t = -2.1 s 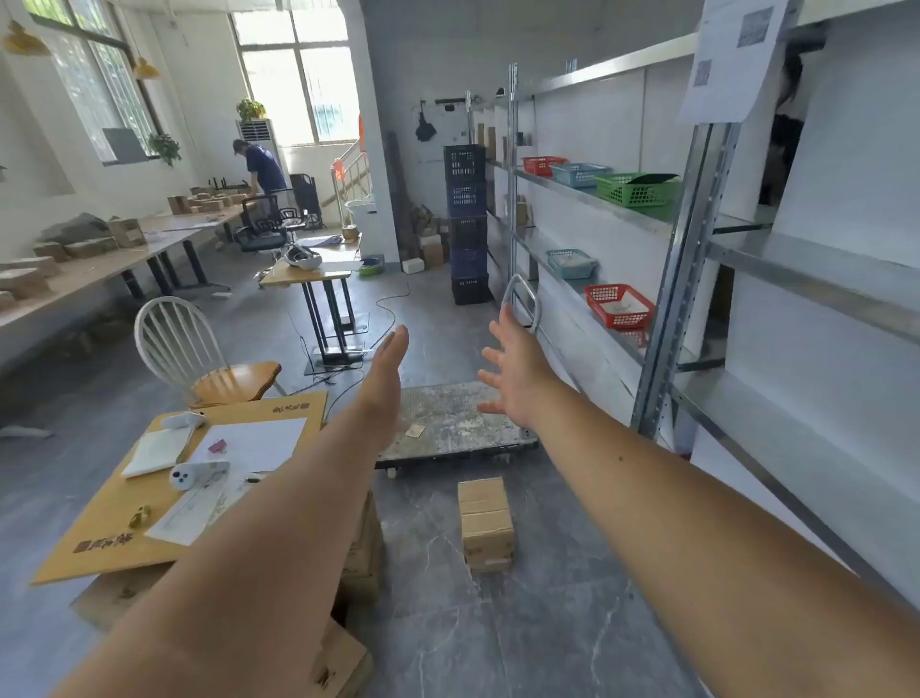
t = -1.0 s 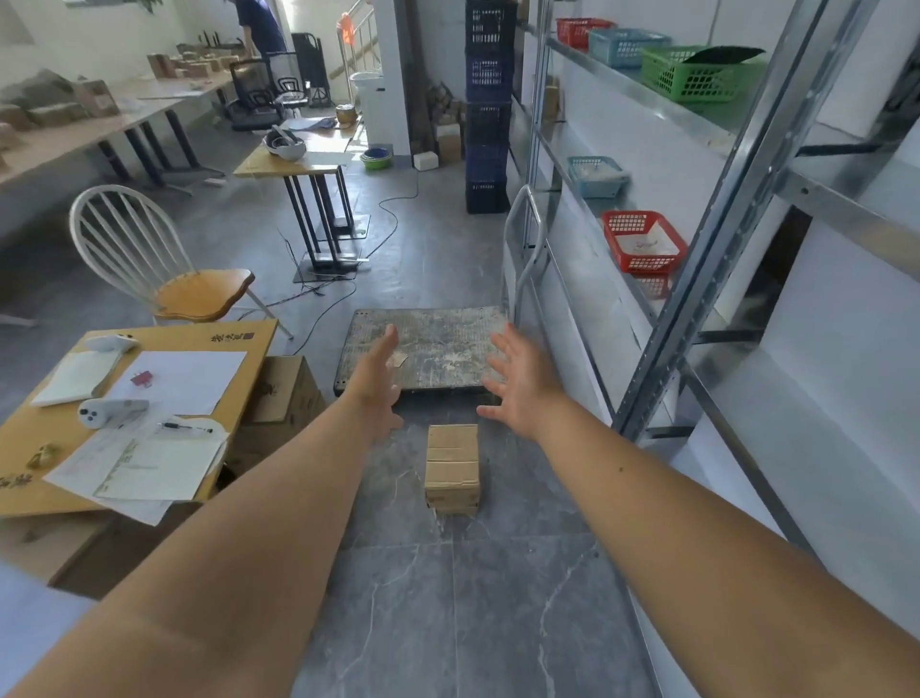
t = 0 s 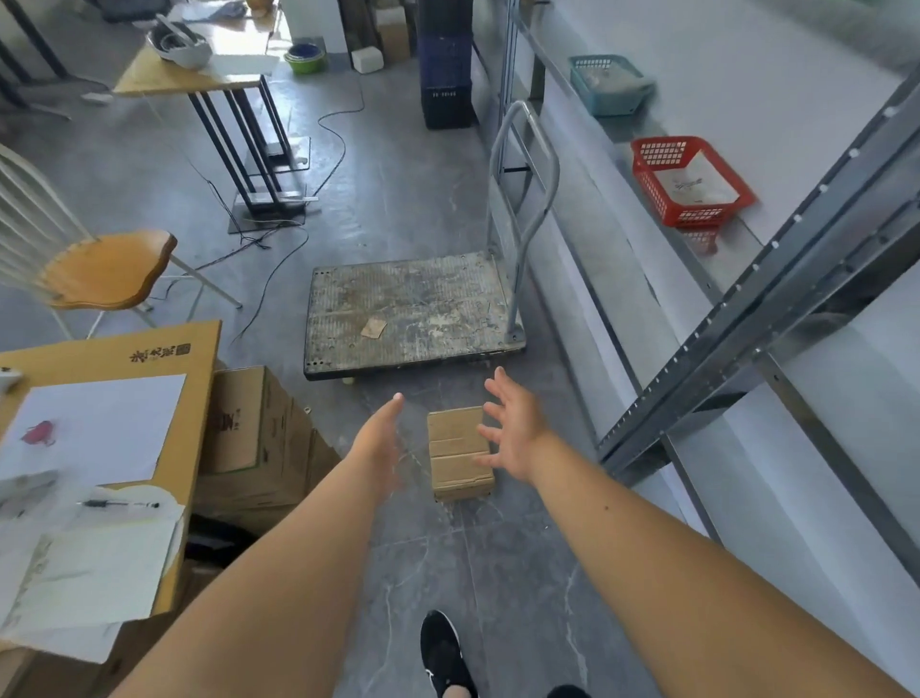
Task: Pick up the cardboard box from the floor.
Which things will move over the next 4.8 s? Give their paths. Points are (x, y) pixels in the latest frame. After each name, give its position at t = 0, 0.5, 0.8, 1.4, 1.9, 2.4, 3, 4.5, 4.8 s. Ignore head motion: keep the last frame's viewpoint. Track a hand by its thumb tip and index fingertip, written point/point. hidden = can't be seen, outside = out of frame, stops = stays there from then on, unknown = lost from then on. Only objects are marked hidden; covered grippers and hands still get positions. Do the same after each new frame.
brown cardboard box with a handwritten note and 7786 label: (460, 449) (460, 449) (460, 449) (460, 449) (460, 449) (460, 449) (460, 449) (459, 377) (458, 331)
left hand: (404, 396)/(400, 419) (394, 407)/(395, 431) (414, 416)/(410, 439) (430, 424)/(438, 442) (431, 438)/(432, 453) (430, 438)/(428, 448) (431, 440)/(431, 450) (422, 357)/(433, 376) (409, 305)/(417, 326)
right hand: (491, 371)/(483, 383) (482, 390)/(485, 407) (491, 401)/(493, 416) (506, 410)/(506, 426) (488, 425)/(488, 435) (487, 434)/(481, 439) (477, 434)/(478, 442) (484, 365)/(481, 370) (487, 323)/(486, 322)

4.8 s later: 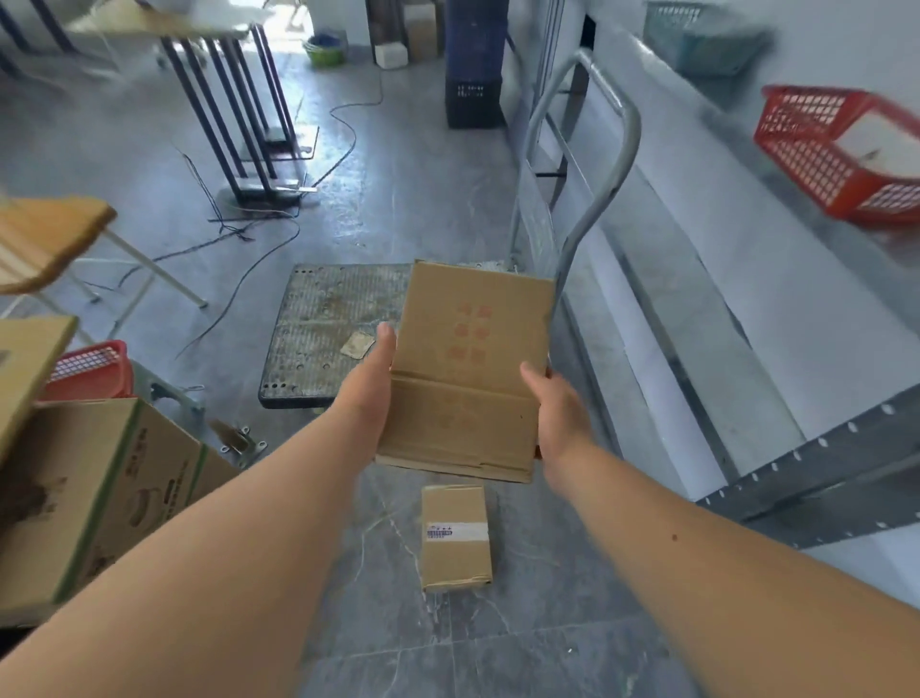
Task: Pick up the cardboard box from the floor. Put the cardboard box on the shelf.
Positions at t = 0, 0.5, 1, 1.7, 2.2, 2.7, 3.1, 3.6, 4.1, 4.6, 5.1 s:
brown cardboard box with a handwritten note and 7786 label: (466, 371) (494, 36) hidden hidden hidden hidden hidden hidden hidden hidden hidden
left hand: (382, 320)/(398, 356) outside/(405, 95) unknown
right hand: (520, 363)/(515, 359) (603, 70)/(570, 85) unknown

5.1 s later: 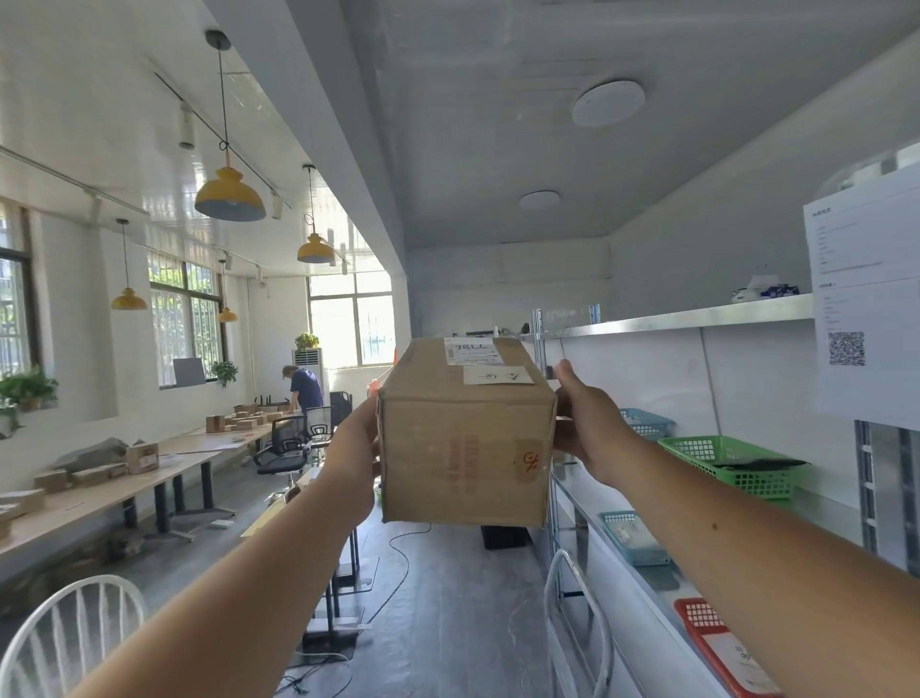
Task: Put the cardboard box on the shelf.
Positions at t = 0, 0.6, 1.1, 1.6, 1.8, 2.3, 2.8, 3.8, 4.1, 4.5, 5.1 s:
brown cardboard box with a handwritten note and 7786 label: (466, 432) (475, 430) (475, 421) (471, 434) (472, 440) (466, 449) (455, 441) (445, 403) (437, 387) (457, 363) (459, 353)
left hand: (386, 399)/(404, 410) (387, 401)/(407, 398) (377, 407)/(406, 404) (402, 405)/(413, 407) (396, 403)/(411, 408) (343, 381)/(404, 424) (358, 390)/(400, 427) (342, 418)/(393, 417) (356, 426)/(397, 418) (385, 417)/(403, 427) (393, 419)/(347, 304)
right hand: (555, 360)/(528, 400) (543, 385)/(527, 397) (544, 425)/(528, 415) (537, 448)/(526, 388) (537, 457)/(520, 395) (514, 437)/(502, 381) (506, 438)/(490, 382) (488, 411)/(491, 408) (482, 409)/(485, 401) (500, 393)/(507, 375) (513, 378)/(518, 348)

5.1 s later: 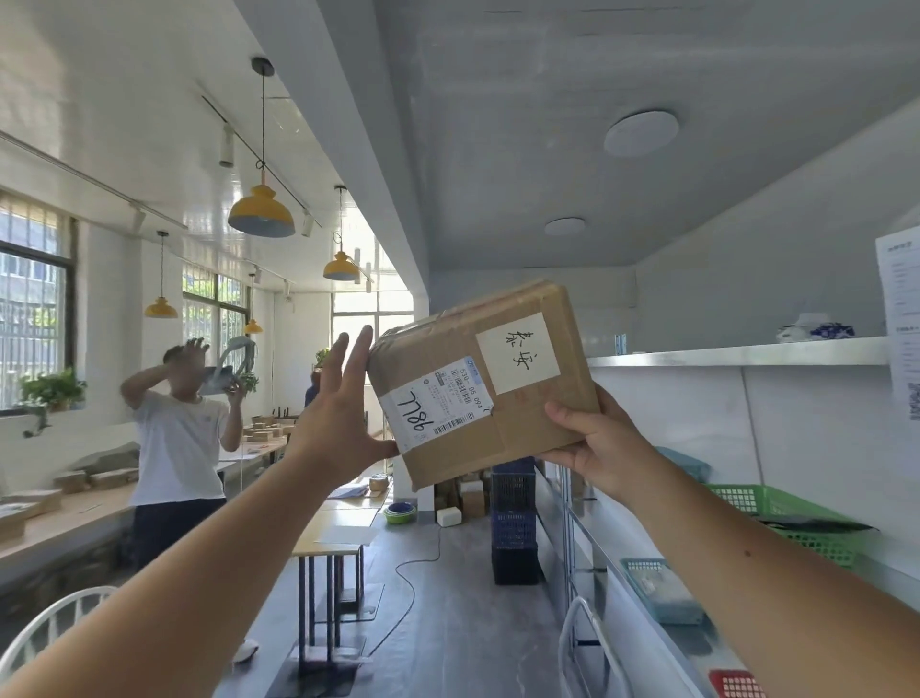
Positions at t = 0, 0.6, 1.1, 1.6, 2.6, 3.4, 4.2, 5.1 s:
brown cardboard box with a handwritten note and 7786 label: (483, 384) (472, 416) (470, 417) (459, 429) (451, 425) (456, 453) (475, 487) outside
left hand: (407, 453)/(365, 326) (355, 465)/(380, 388) (416, 443)/(391, 404) (396, 434)/(418, 450) (373, 415)/(402, 432) (380, 451)/(411, 458) (394, 477)/(428, 485) (678, 628)/(744, 653)
right hand: (542, 416)/(548, 381) (525, 414)/(553, 380) (507, 369)/(520, 363) (533, 359)/(498, 379) (524, 388)/(495, 408) (541, 422)/(499, 439) (566, 458)/(526, 469) outside

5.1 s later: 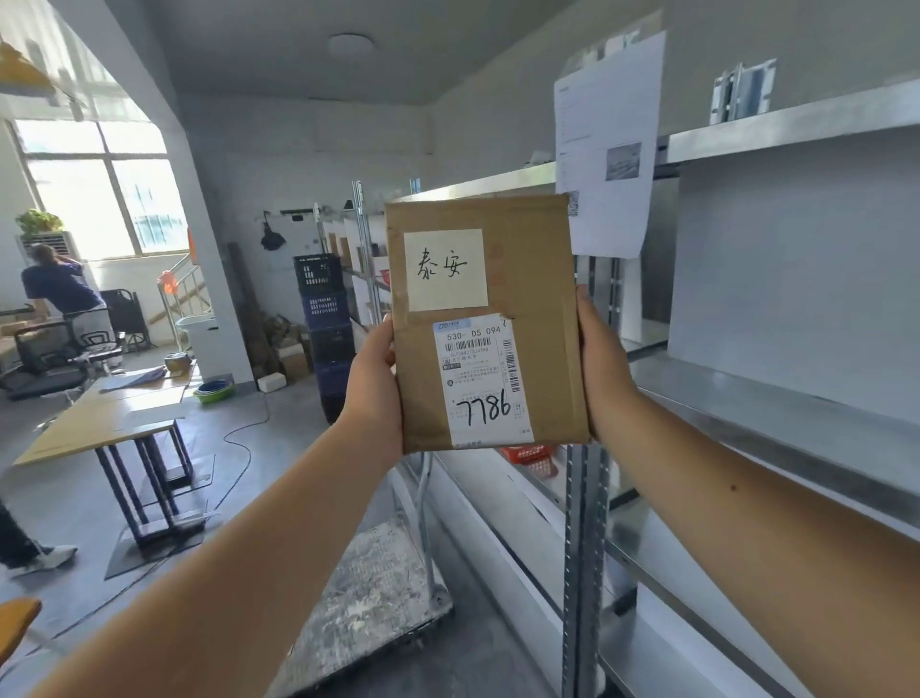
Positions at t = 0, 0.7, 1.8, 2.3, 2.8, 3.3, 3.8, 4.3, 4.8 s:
brown cardboard box with a handwritten note and 7786 label: (489, 324) (719, 318) hidden hidden hidden hidden hidden hidden hidden
left hand: (397, 316)/(437, 329) (582, 281)/(648, 305) unknown
right hand: (581, 285)/(536, 311) (901, 288)/(785, 297) unknown

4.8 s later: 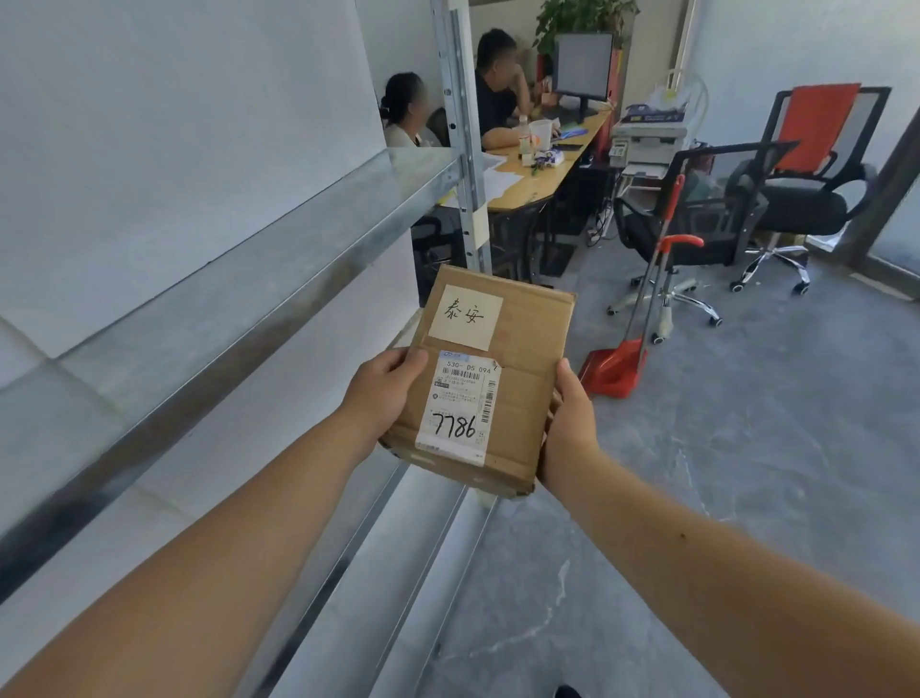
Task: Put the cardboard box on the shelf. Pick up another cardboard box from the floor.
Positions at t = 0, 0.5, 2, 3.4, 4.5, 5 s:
brown cardboard box with a handwritten note and 7786 label: (482, 380) (460, 398) (401, 377) (386, 377) (386, 377) hidden
left hand: (420, 348)/(433, 359) (414, 365)/(430, 365) (436, 359)/(389, 331) (355, 406)/(297, 386) outside unknown
right hand: (552, 362)/(519, 376) (512, 369)/(506, 382) (431, 362)/(452, 360) (384, 391)/(418, 374) outside unknown

